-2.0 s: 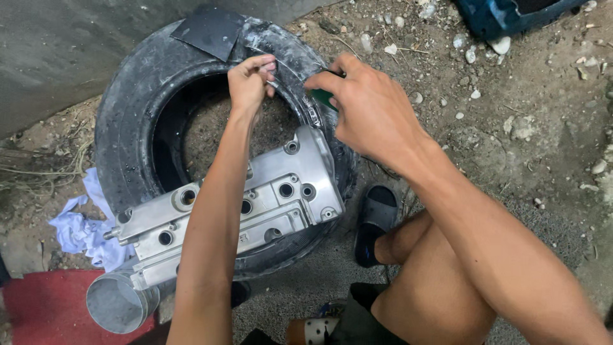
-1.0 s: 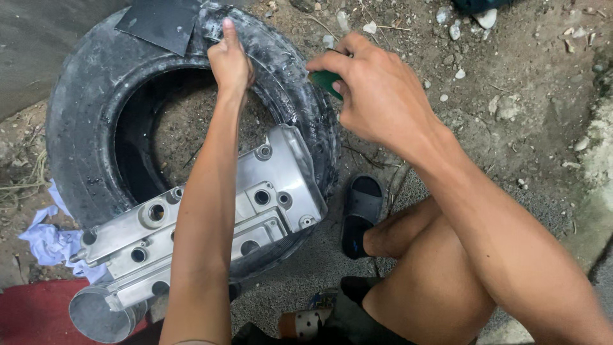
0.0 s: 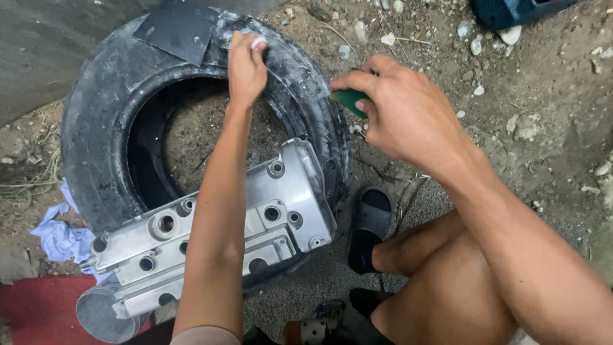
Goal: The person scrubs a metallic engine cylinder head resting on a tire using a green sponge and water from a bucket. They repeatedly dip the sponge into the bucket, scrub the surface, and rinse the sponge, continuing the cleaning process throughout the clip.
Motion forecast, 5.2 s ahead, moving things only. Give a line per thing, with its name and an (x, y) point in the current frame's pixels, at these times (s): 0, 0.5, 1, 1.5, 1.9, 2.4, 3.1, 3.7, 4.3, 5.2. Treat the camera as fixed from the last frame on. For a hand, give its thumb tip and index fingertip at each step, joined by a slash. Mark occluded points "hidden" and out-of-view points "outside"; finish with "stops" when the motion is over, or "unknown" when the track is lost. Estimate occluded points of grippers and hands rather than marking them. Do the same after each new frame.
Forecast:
green sponge block wrapped in black sandpaper: (351, 100) (349, 97) (332, 105) (318, 139) (331, 141) (296, 146) (297, 114) (295, 121) (327, 82) (297, 157)
small white soap piece: (259, 43) (271, 54) (263, 48) stops
left hand: (262, 30)/(265, 29) (282, 58)/(275, 28) (278, 138)/(283, 127) (343, 199)/(313, 164) (335, 193)/(307, 157) (149, 222)/(116, 202) (291, 230)/(273, 196) (251, 244)/(231, 233) (163, 267)/(123, 260) (167, 200)/(151, 181)
right hand: (361, 107)/(335, 87) (366, 103)/(336, 83) (317, 116)/(319, 92) (298, 156)/(311, 119) (317, 152)/(323, 126) (280, 155)/(274, 113) (286, 128)/(286, 88) (294, 138)/(286, 102) (319, 106)/(333, 75) (289, 169)/(308, 151)

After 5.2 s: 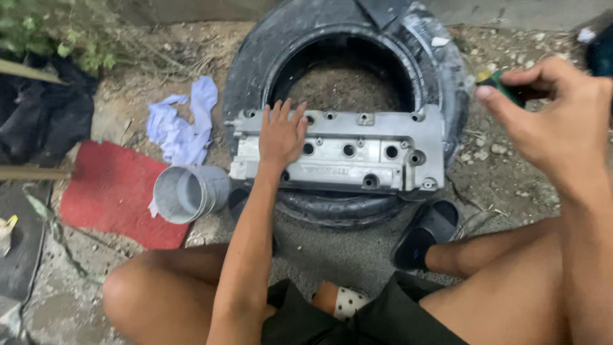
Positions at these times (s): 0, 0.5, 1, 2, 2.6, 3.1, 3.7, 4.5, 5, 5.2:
green sponge block wrapped in black sandpaper: (502, 86) (523, 90) (522, 91) (406, 113) (383, 120) (391, 131) (404, 138) (421, 175) (419, 173) (418, 168)
left hand: (309, 116)/(304, 98) (426, 119)/(402, 108) (440, 194)/(444, 156) (386, 114)/(397, 75) (366, 114)/(372, 92) (373, 128)/(375, 106) (377, 129)/(384, 111) (388, 159)/(407, 145) (394, 156)/(399, 141) (392, 149)/(390, 142)
right hand: (489, 94)/(513, 85) (505, 91)/(531, 83) (506, 96)/(527, 83) (421, 96)/(416, 104) (393, 137)/(394, 112) (399, 138)/(395, 119) (418, 140)/(415, 133) (445, 166)/(431, 153) (446, 165)/(436, 155) (443, 163)/(437, 152)

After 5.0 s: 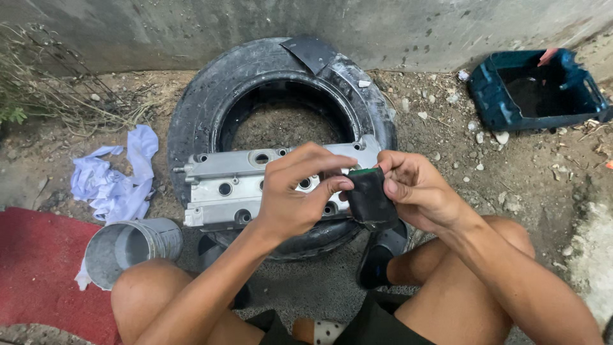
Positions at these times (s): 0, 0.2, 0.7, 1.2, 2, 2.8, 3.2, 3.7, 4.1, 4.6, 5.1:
green sponge block wrapped in black sandpaper: (370, 195) (368, 190) (365, 168) (363, 178) (365, 188) (364, 189) (368, 180) (367, 173) (367, 178) (364, 183) (361, 184)
left hand: (347, 182)/(350, 169) (345, 177)/(342, 171) (360, 188)/(350, 168) (349, 177)/(345, 159) (348, 177)/(340, 169) (350, 179)/(346, 167) (352, 176)/(346, 170) (352, 177)/(349, 166) (349, 177)/(349, 170) (346, 179)/(349, 174) (341, 178)/(342, 168)
right hand: (389, 185)/(380, 178) (387, 184)/(380, 175) (376, 187)/(381, 175) (376, 190)/(372, 163) (383, 192)/(369, 160) (381, 190)/(370, 172) (378, 179)/(372, 164) (386, 170)/(375, 160) (389, 178)/(377, 159) (385, 186)/(374, 160) (372, 197)/(371, 173)

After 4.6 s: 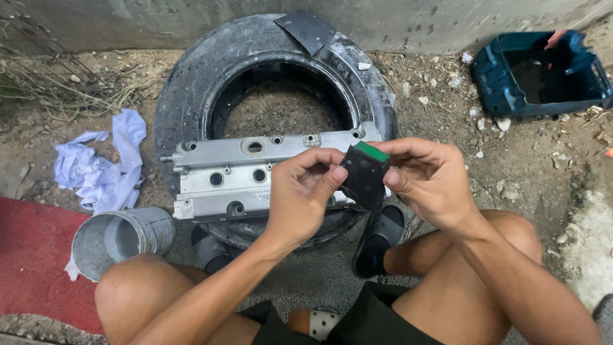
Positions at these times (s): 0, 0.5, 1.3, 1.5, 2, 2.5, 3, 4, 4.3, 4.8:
green sponge block wrapped in black sandpaper: (365, 174) (362, 175) (367, 168) (367, 162) (372, 155) (361, 162) (355, 166) (388, 171) (387, 179) (371, 118)
left hand: (346, 170)/(350, 164) (341, 168)/(342, 158) (363, 197)/(352, 144) (373, 190)/(352, 146) (357, 180)/(361, 155) (358, 175)/(359, 157) (351, 172)/(354, 162) (327, 157)/(317, 129) (331, 163)/(321, 134) (330, 167)/(319, 136)
right hand: (389, 177)/(376, 149) (374, 190)/(374, 163) (375, 191)/(385, 168) (375, 183)/(382, 164) (369, 174)/(391, 165) (358, 179)/(375, 173) (350, 188)/(366, 170) (380, 175)/(390, 169) (381, 185)/(390, 177) (365, 117)/(374, 112)

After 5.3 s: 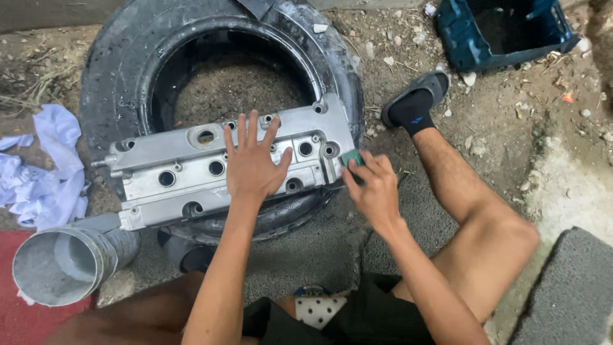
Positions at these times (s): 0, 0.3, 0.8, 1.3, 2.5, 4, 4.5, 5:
green sponge block wrapped in black sandpaper: (351, 160) (325, 87) (352, 158) (334, 105) (350, 147) (328, 126) (336, 142) (332, 144)
right hand: (344, 170)/(351, 160) (320, 87)/(327, 81) (343, 166)/(350, 158) (328, 113)/(335, 108) (341, 152)/(349, 147) (322, 132)/(330, 126) (328, 150)/(336, 145) (324, 153)/(333, 147)

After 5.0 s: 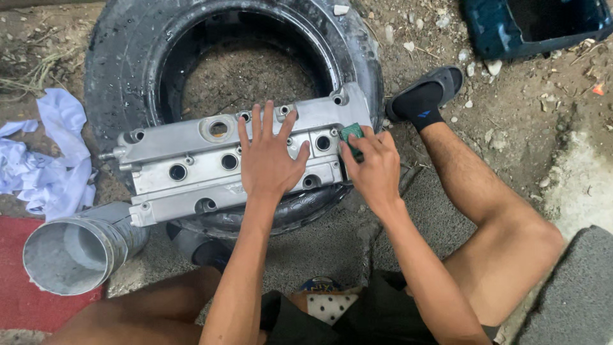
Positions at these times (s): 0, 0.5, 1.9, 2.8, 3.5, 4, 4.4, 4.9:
green sponge block wrapped in black sandpaper: (351, 136) (339, 125) (304, 93) (308, 115) (298, 94) (309, 106) (313, 122) (316, 112)
left hand: (306, 143)/(291, 110) (306, 142)/(292, 110) (307, 145)/(290, 108) (303, 149)/(274, 106) (303, 147)/(272, 103) stops
right hand: (343, 145)/(352, 139) (332, 133)/(340, 126) (300, 96)/(308, 90) (300, 122)/(308, 117) (294, 96)/(302, 91) (303, 112)/(313, 106) (304, 131)/(313, 125) (310, 119)/(318, 115)

